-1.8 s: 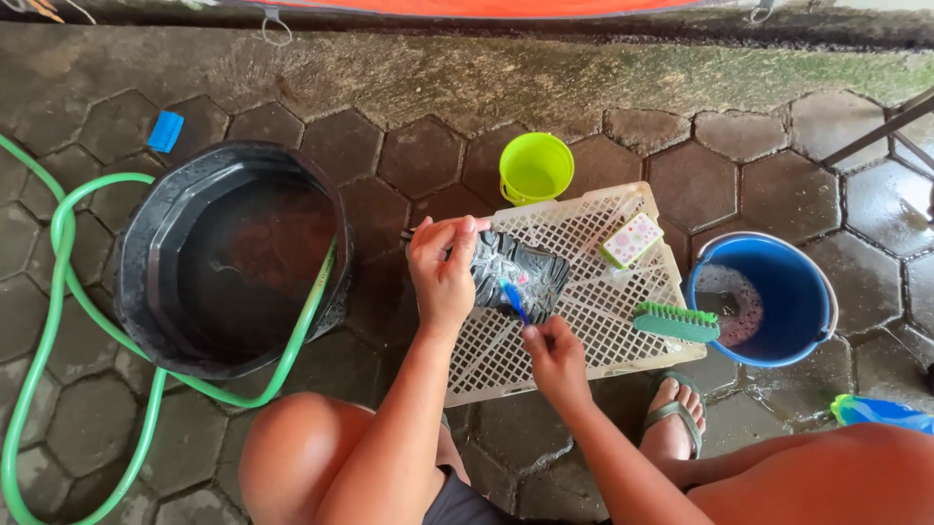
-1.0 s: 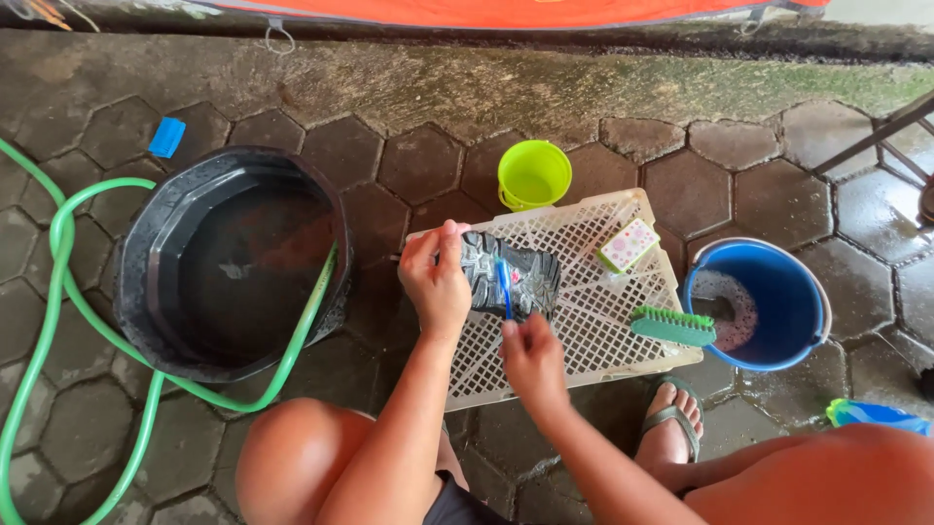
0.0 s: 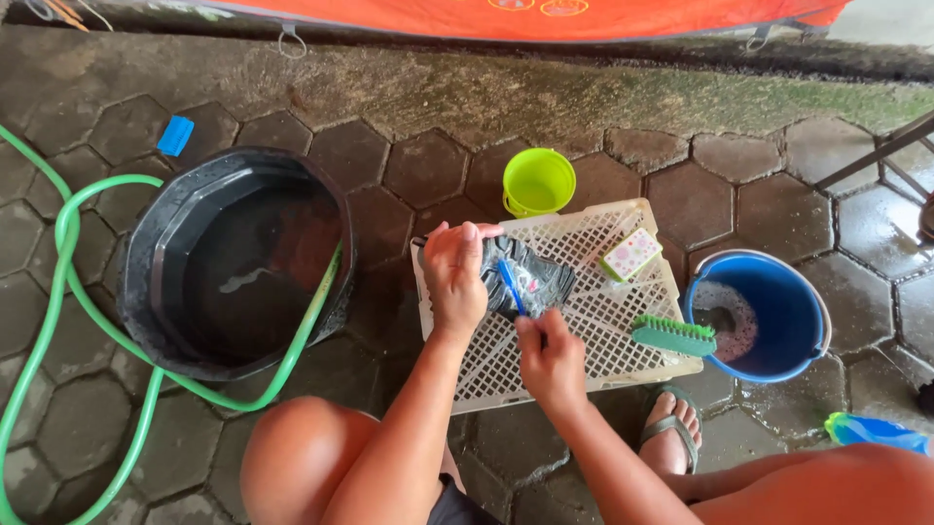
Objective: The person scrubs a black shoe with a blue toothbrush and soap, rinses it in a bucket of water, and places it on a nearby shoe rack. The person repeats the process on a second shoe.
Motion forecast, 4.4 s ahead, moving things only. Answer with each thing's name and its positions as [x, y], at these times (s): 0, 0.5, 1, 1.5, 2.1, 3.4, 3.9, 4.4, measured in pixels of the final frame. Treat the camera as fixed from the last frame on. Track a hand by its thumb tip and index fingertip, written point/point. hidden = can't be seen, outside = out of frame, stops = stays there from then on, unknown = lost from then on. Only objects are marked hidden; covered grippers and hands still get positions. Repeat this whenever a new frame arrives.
black shoe with treaded sole: [502, 276] [503, 273] [502, 283] [499, 277] [501, 279] [555, 258] [553, 271] [557, 272]
blue toothbrush: [514, 290] [505, 257] [526, 272] [546, 297] [536, 288] [561, 266] [556, 262] [590, 252]
left hand: [469, 226]/[501, 231] [480, 235]/[497, 220] [491, 229]/[516, 237] [490, 228]/[483, 231] [475, 229]/[465, 228] [573, 289]/[574, 209] [575, 300]/[566, 222] [579, 293]/[570, 221]
right hand: [524, 323]/[531, 339] [508, 295]/[513, 320] [542, 297]/[552, 315] [554, 324]/[562, 338] [540, 320]/[546, 336] [590, 276]/[591, 269] [593, 254]/[593, 250] [629, 249]/[628, 248]

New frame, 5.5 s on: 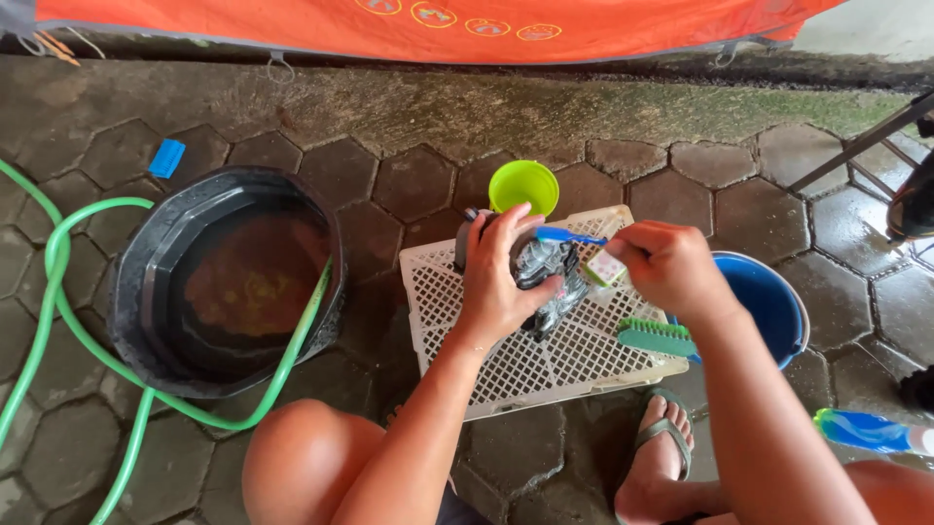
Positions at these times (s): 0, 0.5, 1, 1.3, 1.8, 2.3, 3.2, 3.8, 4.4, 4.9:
black shoe with treaded sole: [540, 271] [544, 267] [533, 271] [531, 271] [528, 272] [531, 272] [521, 271] [516, 270] [493, 275] [479, 277]
blue toothbrush: [575, 238] [547, 278] [542, 282] [529, 287] [565, 272] [577, 268] [586, 256] [559, 290] [529, 287] [514, 294]
left hand: [561, 286]/[532, 207] [548, 325]/[556, 222] [535, 322]/[535, 221] [530, 314]/[534, 222] [526, 314]/[525, 218] [517, 318]/[529, 219] [526, 289]/[517, 221] [519, 281]/[504, 216] [485, 265]/[455, 219] [458, 265]/[418, 232]
right hand: [613, 245]/[615, 251] [564, 280]/[565, 280] [569, 273]/[571, 265] [553, 282]/[557, 279] [588, 271]/[589, 267] [603, 259]/[607, 254] [613, 249]/[624, 245] [584, 286]/[590, 282] [549, 300]/[559, 299] [526, 317]/[541, 324]

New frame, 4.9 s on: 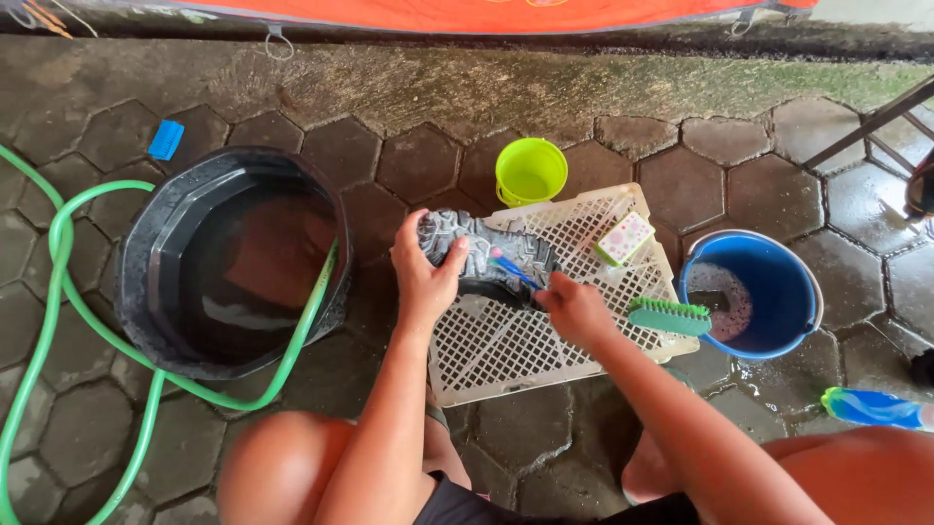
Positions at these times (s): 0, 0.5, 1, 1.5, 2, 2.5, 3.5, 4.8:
black shoe with treaded sole: [486, 257] [479, 269] [481, 269] [475, 280] [466, 266] [497, 287] [502, 298] [514, 319]
blue toothbrush: [521, 274] [566, 285] [668, 260] [623, 276] [564, 296] [561, 308] [570, 314] [584, 306]
left hand: [465, 246]/[424, 212] [453, 264]/[409, 227] [480, 295]/[450, 233] [462, 293]/[477, 257] [435, 281]/[480, 233] [471, 287]/[518, 251] [480, 296]/[524, 270] [524, 304]/[541, 303]
right hand: [533, 297]/[548, 304] [574, 310]/[588, 316] [694, 279]/[701, 286] [705, 321]/[720, 328] [599, 296]/[605, 286] [603, 290]/[603, 292] [597, 291]/[609, 294] [618, 279]/[618, 288]

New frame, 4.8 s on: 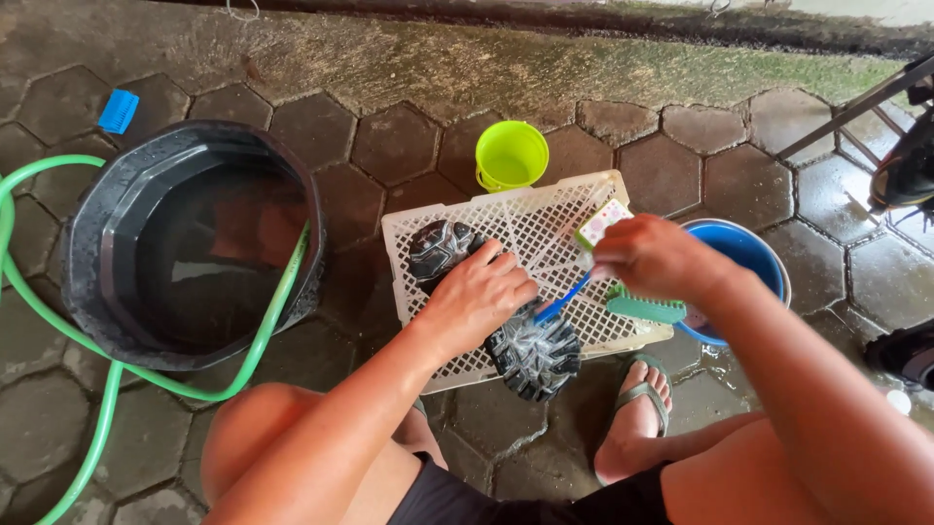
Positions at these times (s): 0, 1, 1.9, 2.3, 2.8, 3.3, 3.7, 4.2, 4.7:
black shoe with treaded sole: [495, 309] [490, 285] [493, 288] [493, 285] [494, 285] [493, 274] [487, 264] [474, 249] [465, 242]
blue toothbrush: [566, 296] [574, 281] [547, 295] [557, 297] [587, 282] [547, 292] [537, 281] [562, 258] [546, 262]
left hand: [506, 293]/[523, 293] [473, 289]/[507, 262] [486, 288]/[519, 263] [482, 284]/[517, 255] [479, 287]/[516, 258] [472, 284]/[502, 244] [472, 284]/[488, 236] [462, 280]/[460, 221] [465, 273]/[448, 223]
right hand: [601, 270]/[600, 279] [616, 271]/[606, 270] [581, 279]/[579, 279] [596, 276]/[588, 283] [624, 260]/[627, 259] [590, 281]/[581, 286] [577, 279]/[579, 282] [593, 266]/[604, 270] [567, 291]/[580, 303]

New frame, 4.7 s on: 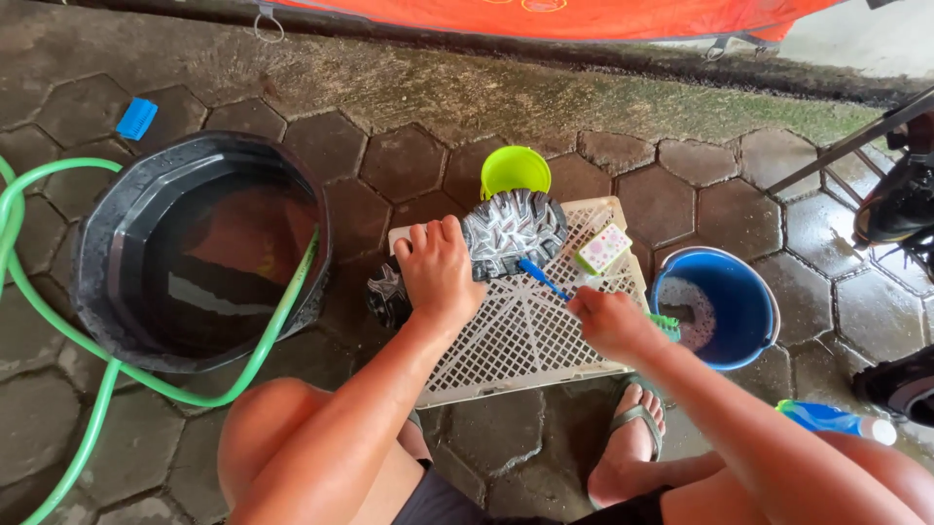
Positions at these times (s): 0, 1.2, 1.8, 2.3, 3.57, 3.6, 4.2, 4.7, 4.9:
black shoe with treaded sole: [470, 257] [483, 270] [487, 282] [481, 270] [482, 250] [481, 249] [494, 257] stops
blue toothbrush: [546, 280] [570, 275] [575, 279] [561, 271] [537, 268] [542, 272] [553, 280] [592, 264] [573, 274]
left hand: [468, 286]/[454, 237] [475, 278]/[482, 248] [481, 287]/[496, 252] [467, 280]/[480, 241] [476, 271]/[470, 240] [474, 272]/[468, 239] [475, 281]/[490, 228] [485, 286]/[483, 222] [489, 288]/[487, 226]
right hand: [565, 308]/[578, 321] [572, 288]/[560, 314] [571, 292]/[560, 321] [575, 301]/[573, 321] [558, 292]/[571, 300] [565, 291]/[580, 300] [585, 286]/[594, 291] [635, 268]/[640, 267] [621, 284]/[615, 283]

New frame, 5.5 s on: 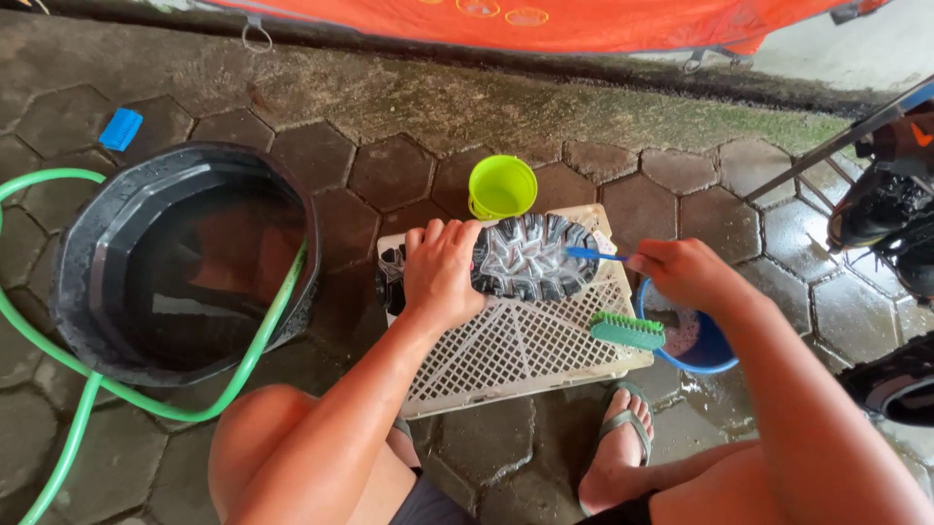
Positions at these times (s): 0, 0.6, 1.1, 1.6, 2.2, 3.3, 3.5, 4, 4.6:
black shoe with treaded sole: [487, 264] [494, 283] [498, 295] [500, 299] [499, 307] [500, 292] [496, 288] [497, 281] [487, 269]
blue toothbrush: [601, 257] [570, 294] [595, 289] [590, 301] [583, 308] [548, 289] [560, 282] [537, 279] [543, 262]
left hand: [485, 304]/[476, 234] [479, 314]/[503, 251] [477, 319]/[511, 262] [466, 311]/[514, 267] [472, 310]/[521, 288] [481, 299]/[513, 263] [478, 297]/[504, 263] [482, 296]/[501, 252] [470, 281]/[476, 248]
right hand: [634, 262]/[646, 268] [605, 285]/[615, 287] [631, 279]/[625, 274] [622, 289]/[619, 289] [613, 291]/[618, 289] [586, 292]/[591, 294] [601, 292]/[606, 297] [562, 292]/[579, 298] [565, 283]/[584, 295]

